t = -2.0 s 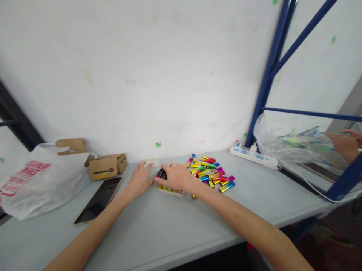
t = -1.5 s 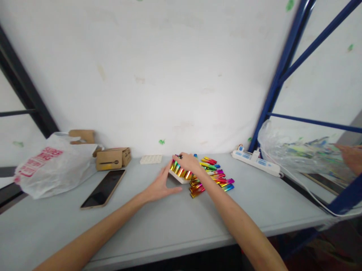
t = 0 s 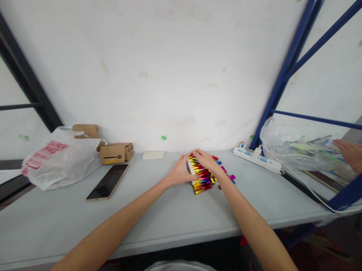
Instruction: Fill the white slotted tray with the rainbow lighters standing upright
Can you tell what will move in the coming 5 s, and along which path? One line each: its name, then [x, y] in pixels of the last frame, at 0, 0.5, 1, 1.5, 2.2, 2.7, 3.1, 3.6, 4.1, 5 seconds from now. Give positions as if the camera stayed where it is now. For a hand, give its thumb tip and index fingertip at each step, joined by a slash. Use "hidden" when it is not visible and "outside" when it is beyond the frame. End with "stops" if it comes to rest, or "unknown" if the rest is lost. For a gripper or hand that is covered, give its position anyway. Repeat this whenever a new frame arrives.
bunch of rainbow lighters: [199, 167] [199, 167] [202, 165] [207, 166] [205, 167] [205, 170] [204, 170] [204, 171] [205, 170] [209, 171]
left hand: [198, 177]/[195, 153] [199, 177]/[194, 153] [201, 179]/[195, 154] [201, 179]/[195, 154] [202, 178]/[195, 155] [202, 181]/[194, 154] stops
right hand: [194, 152]/[190, 155] [194, 154]/[193, 157] [201, 153]/[200, 159] [212, 154]/[209, 157] [208, 156]/[206, 152] [196, 164]/[192, 163] [206, 160]/[203, 165] [202, 160]/[195, 156] [206, 166]/[201, 164] [202, 170]/[196, 166]

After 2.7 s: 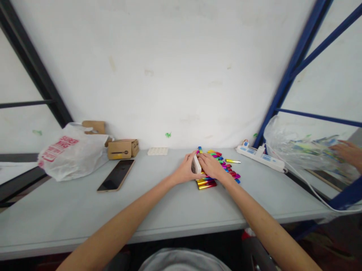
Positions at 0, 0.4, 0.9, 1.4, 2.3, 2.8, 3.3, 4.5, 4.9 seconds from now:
white slotted tray: [196, 164] [196, 165] [195, 166] [195, 165] [195, 166] [195, 165] [193, 166] [176, 157] [179, 150]
bunch of rainbow lighters: [208, 167] [207, 167] [207, 168] [208, 167] [212, 169] [214, 169] [215, 169] [219, 169] [219, 169]
left hand: [205, 178]/[198, 151] [206, 177]/[198, 151] [207, 179]/[198, 151] [205, 179]/[197, 151] [206, 179]/[197, 151] [205, 179]/[198, 151] [201, 178]/[195, 152] [183, 162]/[173, 160] [182, 146]/[178, 148]
right hand: [199, 161]/[195, 160] [209, 158]/[206, 162] [205, 158]/[199, 153] [209, 163]/[204, 161] [205, 167]/[199, 163] [202, 162]/[197, 157] [201, 168]/[196, 164] stops

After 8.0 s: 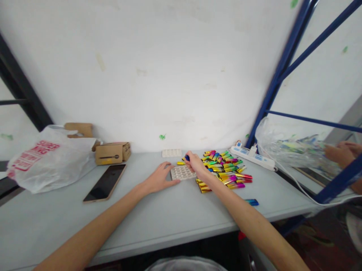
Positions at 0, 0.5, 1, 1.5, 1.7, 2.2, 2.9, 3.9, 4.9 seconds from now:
blue and gold rainbow lighter: [187, 160] [182, 160] [175, 165] stops
blue and gold rainbow lighter: [250, 202] [250, 202] [250, 202] [250, 202] [250, 202] [239, 192] [184, 162] [182, 166] [179, 168]
right hand: [186, 153]/[190, 162] [181, 153]/[178, 161] [175, 164]/[176, 161] [184, 154]/[182, 150] [215, 170]/[211, 170] [243, 195]/[240, 191] [181, 156]/[180, 160] [179, 162]/[184, 167] [176, 169]/[181, 172]

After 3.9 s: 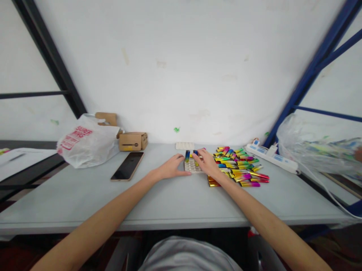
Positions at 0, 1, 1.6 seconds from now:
right hand: [192, 153]/[196, 159] [189, 161]/[194, 164] [208, 157]/[208, 157]

